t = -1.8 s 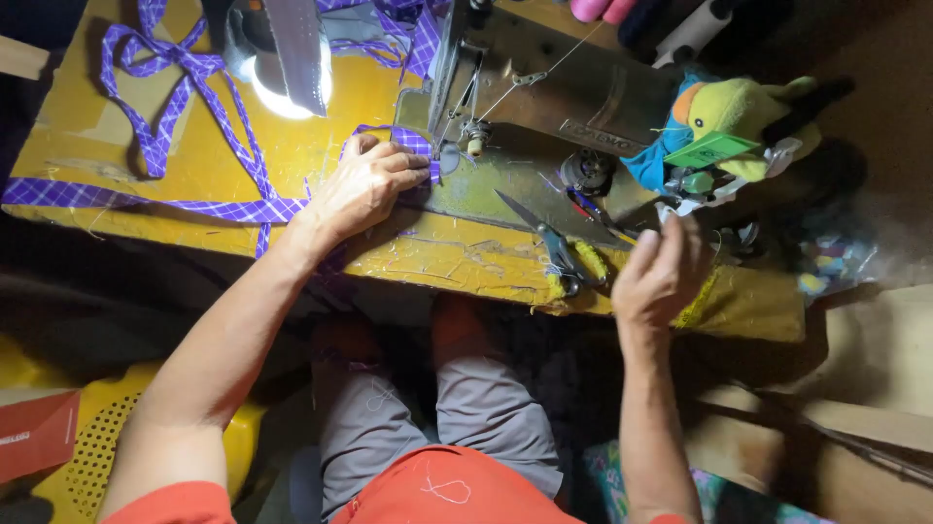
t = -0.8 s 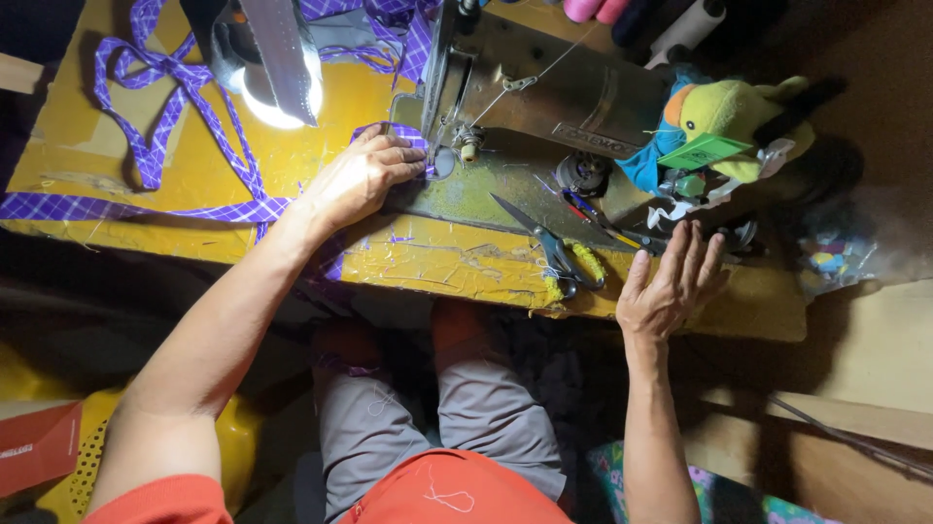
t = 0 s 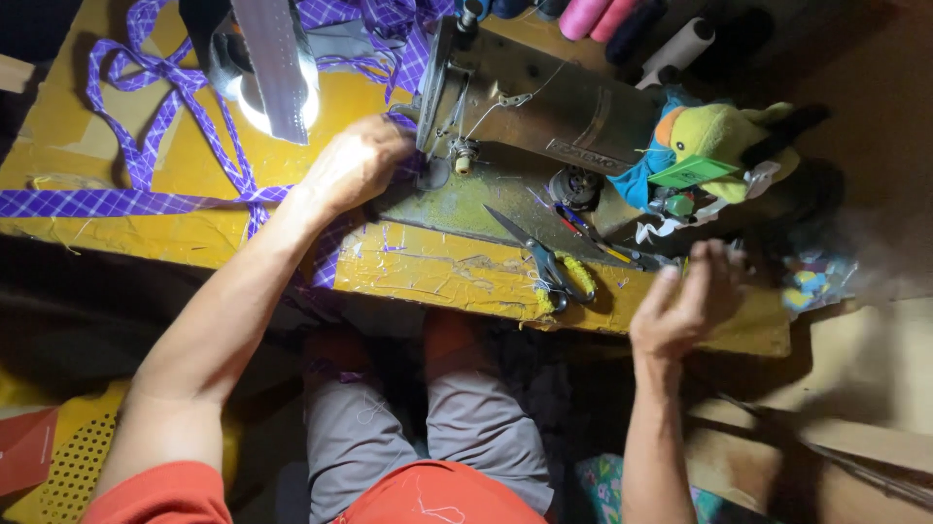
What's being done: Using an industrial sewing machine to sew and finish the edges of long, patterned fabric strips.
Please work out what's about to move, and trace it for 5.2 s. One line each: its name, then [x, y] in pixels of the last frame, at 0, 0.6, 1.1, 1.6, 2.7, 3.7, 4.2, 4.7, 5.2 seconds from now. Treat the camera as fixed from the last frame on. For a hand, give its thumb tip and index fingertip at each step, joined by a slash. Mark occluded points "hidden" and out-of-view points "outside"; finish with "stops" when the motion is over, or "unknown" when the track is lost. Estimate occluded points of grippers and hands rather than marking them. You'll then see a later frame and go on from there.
scissors with yellow-wrapped handles: [541, 255] [541, 255] [544, 266] [534, 284] [431, 288] [433, 317] stops
shorter flat purple plaid strip: [226, 202] [227, 195] [203, 220] [202, 231] [213, 241] [201, 253] [200, 254] [195, 263] [194, 274]
left hand: [389, 152]/[413, 153] [413, 139]/[411, 133] [303, 144]/[310, 152] [318, 210]/[324, 213] [328, 220]/[331, 217] [358, 256]/[356, 257] [357, 254]/[357, 257] [365, 263]/[365, 265] [361, 278]/[358, 279]
right hand: [671, 267]/[700, 244] [805, 114]/[828, 126] [564, 307]/[564, 283] [554, 326]/[540, 291] [447, 317]/[430, 289] [461, 348]/[430, 307] [458, 345]/[430, 306] [454, 344]/[426, 303] [463, 347]/[440, 306]

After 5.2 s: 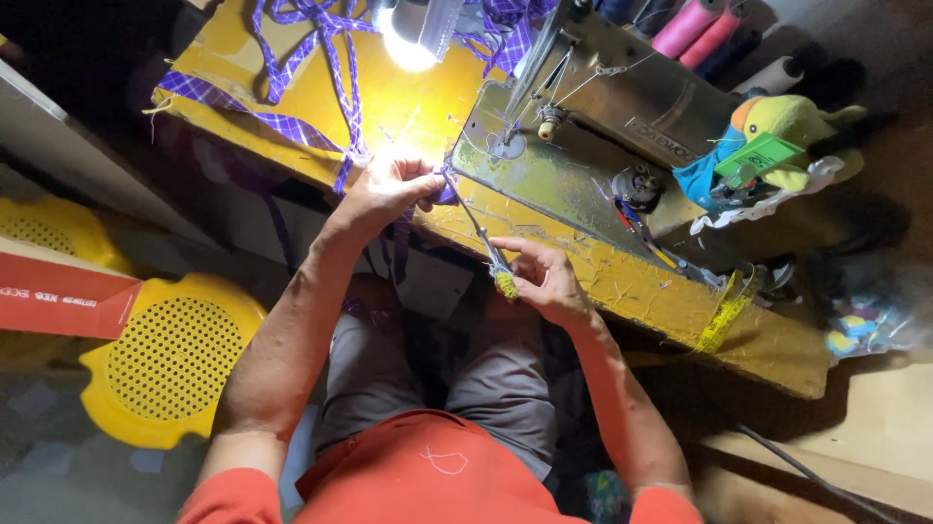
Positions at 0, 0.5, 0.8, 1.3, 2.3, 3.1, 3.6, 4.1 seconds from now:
scissors with yellow-wrapped handles: [490, 249] [489, 252] [490, 255] [581, 234] [595, 231] stops
shorter flat purple plaid strip: [324, 140] [323, 139] [321, 139] [317, 137] [469, 262] [430, 400] stops
long tangled purple plaid strip: [321, 26] [321, 26] [321, 26] [321, 26] [321, 26] [361, 171] [384, 155] [347, 117]
left hand: [446, 184]/[442, 186] [444, 186]/[441, 186] [446, 206]/[443, 203] [405, 174]/[405, 166] [333, 248]/[334, 237] [414, 225]/[418, 245] unknown
right hand: [510, 280]/[498, 241] [505, 284]/[493, 245] [513, 287]/[498, 248] [589, 261]/[594, 255] [565, 341]/[565, 326] [432, 299]/[432, 260] [427, 253]/[422, 253] [434, 203]/[427, 208]

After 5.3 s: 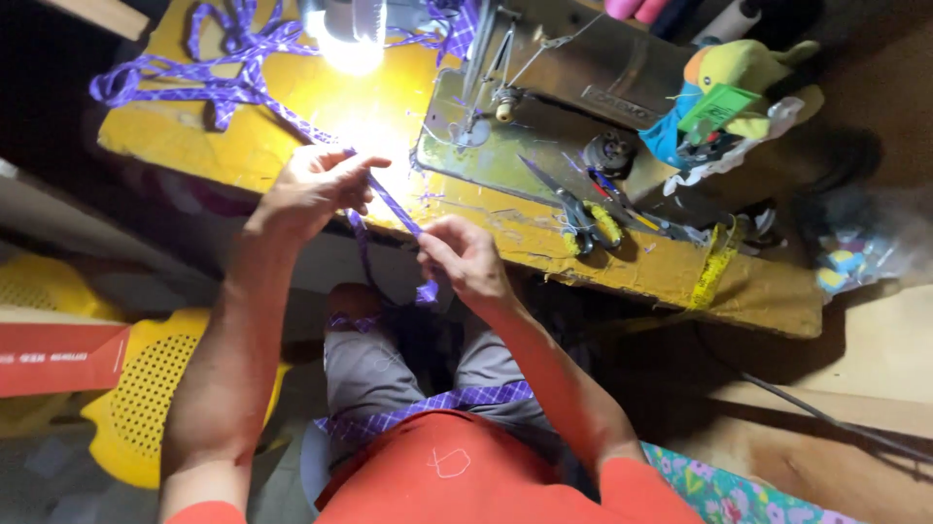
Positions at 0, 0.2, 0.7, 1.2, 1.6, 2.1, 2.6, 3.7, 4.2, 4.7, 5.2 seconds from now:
long tangled purple plaid strip: [259, 96] [255, 91] [263, 78] [270, 65] [269, 57] [269, 54] [269, 60] [279, 61] [270, 57] stops
left hand: [373, 160]/[377, 163] [427, 141]/[422, 146] [450, 123]/[438, 123] [459, 101]/[457, 98] [464, 93]/[460, 91] [466, 88]/[462, 87] [460, 85]/[458, 74] [440, 163]/[463, 160] [436, 157]/[458, 161] [434, 143]/[456, 151] [435, 132]/[458, 139]
right hand: [418, 237]/[418, 235] [465, 223]/[469, 215] [483, 200]/[479, 188] [469, 178]/[463, 164] [464, 167]/[462, 154] [458, 165]/[458, 150] [454, 162]/[460, 143] [452, 224]/[453, 219] [443, 220]/[445, 218] [447, 208]/[446, 201] [459, 194]/[457, 186]

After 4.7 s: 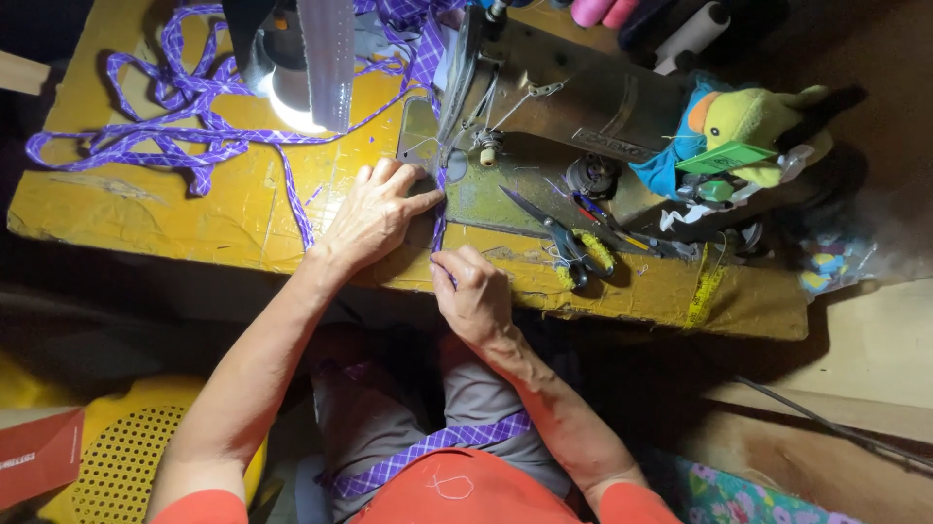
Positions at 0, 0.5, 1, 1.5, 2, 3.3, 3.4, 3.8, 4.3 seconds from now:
left hand: [413, 197]/[437, 200] [412, 183]/[438, 186] [408, 215]/[435, 214] [442, 233]/[450, 231] [452, 279]/[448, 270] [422, 212]/[442, 208] [420, 208]/[441, 207] [417, 193]/[436, 197] [414, 177]/[438, 180]
right hand: [435, 267]/[433, 259] [446, 249]/[442, 240] [449, 254]/[449, 247] [463, 264]/[460, 263] [451, 244]/[452, 239] [437, 253]/[439, 242] [436, 251]/[437, 240] [434, 237]/[436, 227] [440, 221]/[439, 210]

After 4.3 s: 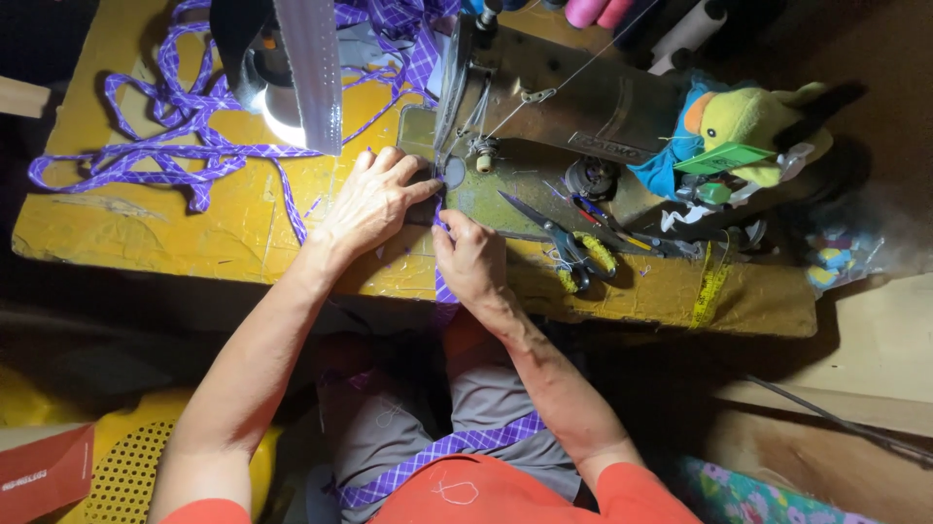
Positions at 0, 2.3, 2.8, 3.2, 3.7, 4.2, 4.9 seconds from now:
long tangled purple plaid strip: [204, 143] [202, 167] [202, 167] [211, 160] stops
right hand: [438, 228]/[437, 218] [489, 236]/[482, 223] [488, 243]/[475, 236] [451, 283]/[472, 277] [447, 294]/[450, 278] [449, 203]/[449, 213] [464, 230]/[440, 220]

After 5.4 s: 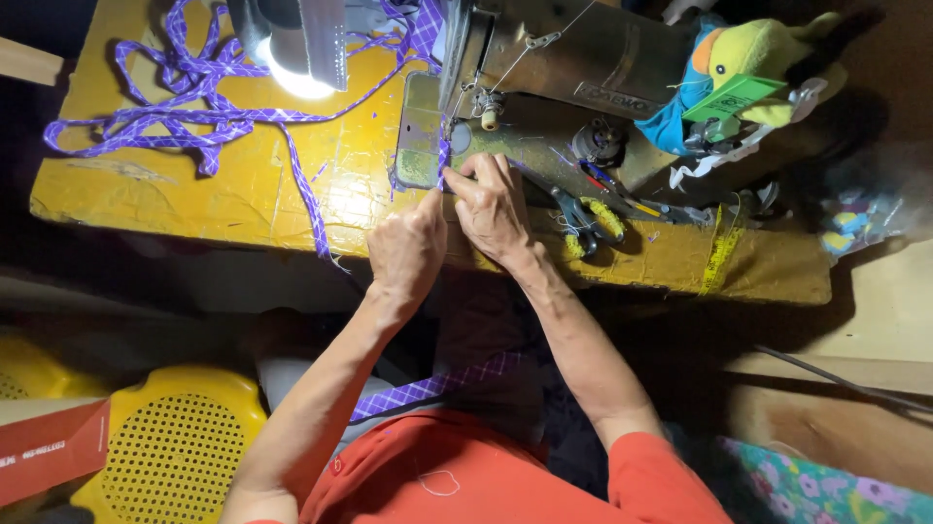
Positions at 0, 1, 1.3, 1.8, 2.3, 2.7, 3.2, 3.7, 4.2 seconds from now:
left hand: [432, 213]/[439, 199] [435, 223]/[439, 201] [436, 226]/[439, 206] [418, 169]/[438, 161] [436, 169]/[433, 156] [408, 172]/[420, 149] [435, 303]/[420, 308] [467, 312]/[472, 313] [411, 165]/[432, 159]
right hand: [466, 197]/[446, 177] [464, 205]/[439, 184] [463, 207]/[440, 181] [466, 209]/[442, 181] [468, 200]/[438, 176] [469, 187]/[437, 162] [470, 174]/[444, 150] [452, 218]/[451, 216] [434, 241]/[435, 238]

